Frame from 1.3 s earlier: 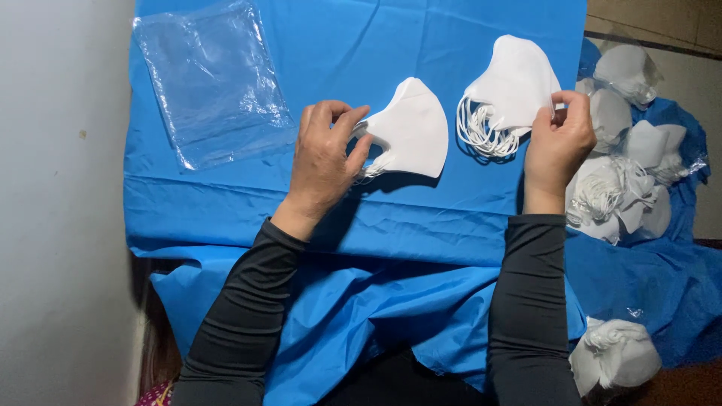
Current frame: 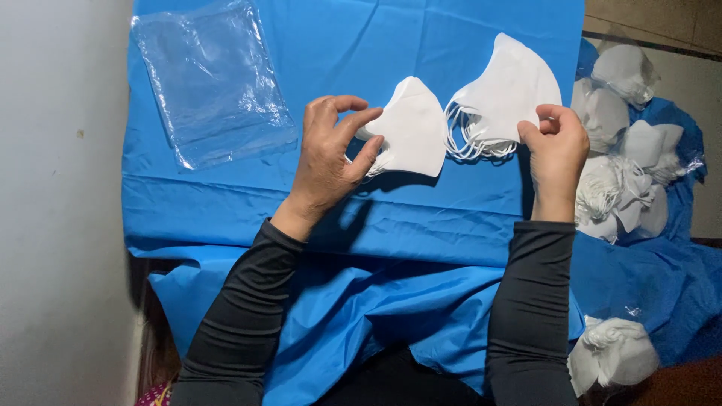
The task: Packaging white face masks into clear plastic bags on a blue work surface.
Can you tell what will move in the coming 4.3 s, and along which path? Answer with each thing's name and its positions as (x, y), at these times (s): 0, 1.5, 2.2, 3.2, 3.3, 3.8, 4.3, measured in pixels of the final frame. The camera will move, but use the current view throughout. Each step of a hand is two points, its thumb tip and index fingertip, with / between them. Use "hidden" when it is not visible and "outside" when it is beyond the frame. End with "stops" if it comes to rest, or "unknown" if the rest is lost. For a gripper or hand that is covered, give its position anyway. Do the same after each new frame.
white face mask: (513, 90) (420, 122) (414, 127) stops
left hand: (378, 135)/(378, 112) (363, 128)/(366, 98) (352, 143)/(355, 115) (355, 144)/(357, 121) (356, 141)/(358, 116) (368, 142)/(360, 113) (366, 141)/(362, 111)
right hand: (523, 127)/(537, 112) (452, 146)/(469, 106) (437, 148)/(430, 124) (509, 123)/(513, 97) (542, 119)/(558, 92) (523, 121)/(561, 92) (545, 117)/(577, 90)

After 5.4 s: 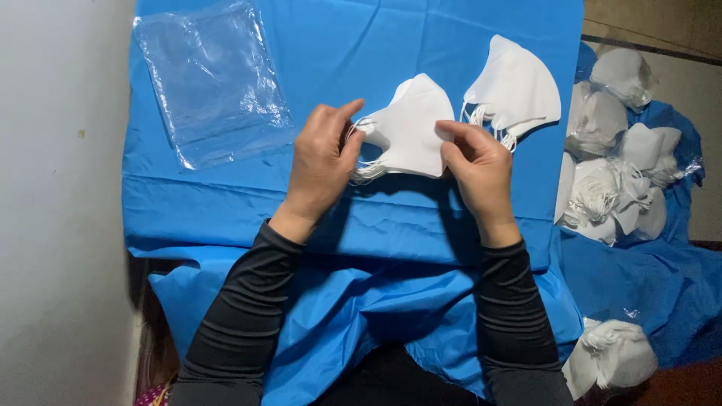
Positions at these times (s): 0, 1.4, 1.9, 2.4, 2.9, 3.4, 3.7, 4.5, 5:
white face mask: (512, 82) (513, 83) (515, 79) (423, 114) (416, 126) (408, 130) stops
left hand: (361, 132)/(361, 97) (364, 145)/(351, 113) (374, 135)/(368, 107) (371, 134)/(369, 94) (360, 134)/(366, 106) (358, 146)/(359, 115) (356, 149)/(353, 120) (368, 140)/(353, 104) (367, 140)/(356, 108)
right hand: (443, 146)/(440, 122) (519, 117)/(562, 83) (541, 105)/(546, 102) (446, 148)/(479, 90) (441, 135)/(438, 117) (434, 141)/(433, 120) (432, 144)/(432, 122) (529, 116)/(567, 94) (527, 114)/(565, 90)

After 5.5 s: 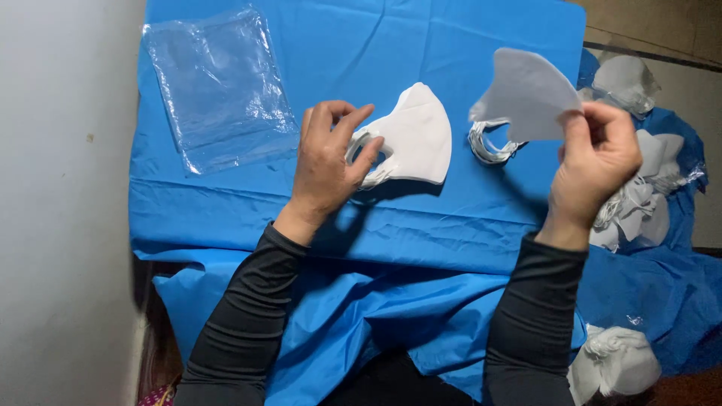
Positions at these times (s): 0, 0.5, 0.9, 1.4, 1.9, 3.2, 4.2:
white face mask: (529, 96) (440, 122) (421, 136) (413, 135) (417, 137) (417, 137) hidden
white face mask: hidden (527, 94) (527, 94) (527, 94) (527, 94) (545, 89) (419, 134)
left hand: (377, 137)/(370, 109) (377, 145)/(369, 97) (365, 141)/(370, 106) (360, 151)/(359, 118) (368, 154)/(355, 117) (367, 140)/(366, 113) (367, 142)/(375, 111)
right hand: (571, 108)/(573, 111) (463, 149)/(498, 100) (445, 146)/(444, 131) (436, 143)/(435, 130) (510, 125)/(529, 102) (547, 115)/(559, 114) (443, 148)/(441, 125)

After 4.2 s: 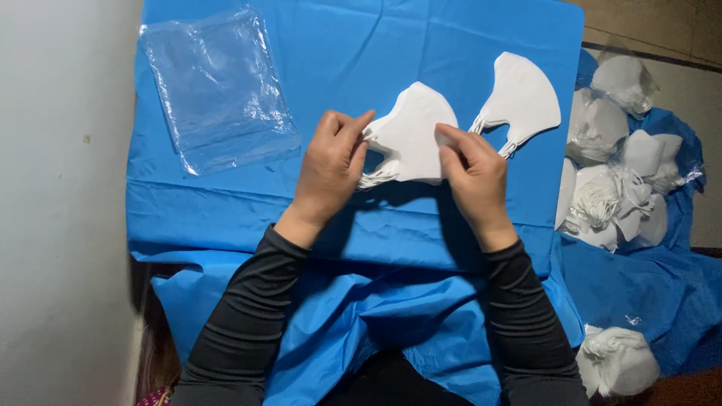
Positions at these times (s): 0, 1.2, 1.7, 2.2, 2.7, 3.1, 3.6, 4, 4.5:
white face mask: (523, 96) (523, 96) (525, 95) (520, 95) (528, 84) (452, 102) (434, 115) (414, 130) (409, 134)
left hand: (365, 142)/(373, 110) (366, 146)/(354, 114) (367, 145)/(357, 115) (366, 144)/(357, 115) (368, 139)/(364, 111) (402, 172)/(379, 96) (372, 139)/(365, 100) (356, 141)/(360, 114) (356, 156)/(351, 128)
right hand: (441, 147)/(439, 124) (535, 119)/(563, 94) (526, 122)/(561, 97) (525, 123)/(550, 109) (538, 122)/(563, 68) (473, 159)/(464, 130) (452, 157)/(453, 121) (441, 153)/(438, 125) (437, 160)/(433, 134)

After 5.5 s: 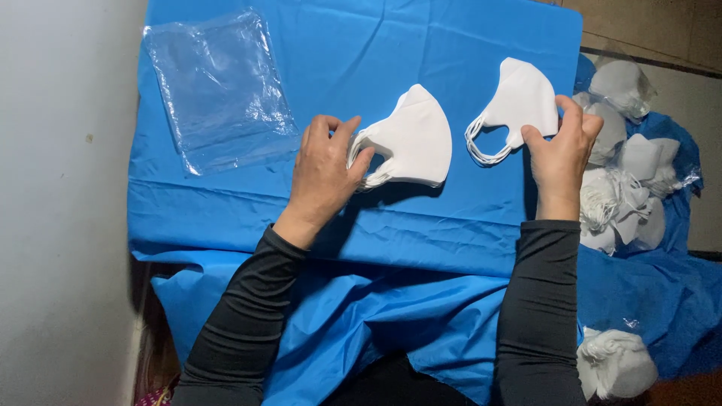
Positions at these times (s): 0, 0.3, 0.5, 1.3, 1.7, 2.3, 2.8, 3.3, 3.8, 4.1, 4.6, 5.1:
white face mask: (523, 100) (522, 99) (524, 99) (443, 127) (422, 127) (413, 136) stops
left hand: (366, 149)/(356, 119) (366, 149)/(357, 120) (366, 152)/(357, 120) (396, 165)/(383, 104) (367, 137)/(371, 105) (358, 156)/(360, 123) (369, 149)/(361, 112) (368, 150)/(363, 113) (370, 152)/(364, 114) (373, 152)/(366, 118) (374, 154)/(369, 118) (376, 153)/(372, 117)
right hand: (528, 129)/(560, 100) (527, 131)/(556, 108) (527, 131)/(557, 110) (477, 148)/(495, 128) (454, 152)/(454, 128) (445, 161)/(436, 138) (537, 128)/(565, 97) (526, 127)/(568, 91) (526, 126)/(559, 94) (521, 128)/(553, 105) (524, 129)/(561, 96) (526, 129)/(544, 107)

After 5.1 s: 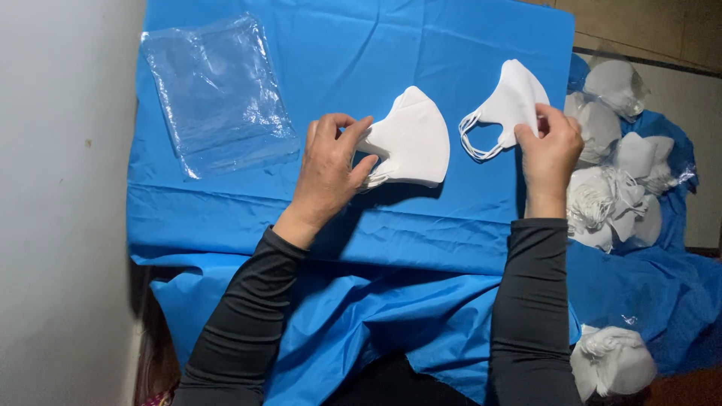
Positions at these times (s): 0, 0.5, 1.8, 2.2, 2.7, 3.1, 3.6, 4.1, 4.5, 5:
white face mask: (513, 103) (430, 127) (408, 137) (413, 137) (413, 137) (413, 137) hidden hidden hidden hidden
white face mask: hidden (517, 104) (517, 104) (517, 104) (516, 105) (516, 113) (440, 134) (410, 137) stops
left hand: (373, 155)/(369, 120) (403, 174)/(389, 115) (353, 160)/(351, 128) (368, 156)/(352, 122) (371, 160)/(359, 122) (382, 150)/(370, 114) (381, 149)/(379, 105) (354, 149)/(359, 118) (375, 150)/(352, 112) (402, 140)/(374, 134)
right hand: (521, 129)/(538, 108) (441, 154)/(464, 139) (430, 142)/(428, 129) (526, 123)/(551, 102) (517, 128)/(548, 105) (539, 120)/(546, 117) (465, 151)/(491, 122) (432, 150)/(445, 122) (429, 151)/(457, 120) (420, 152)/(447, 115)

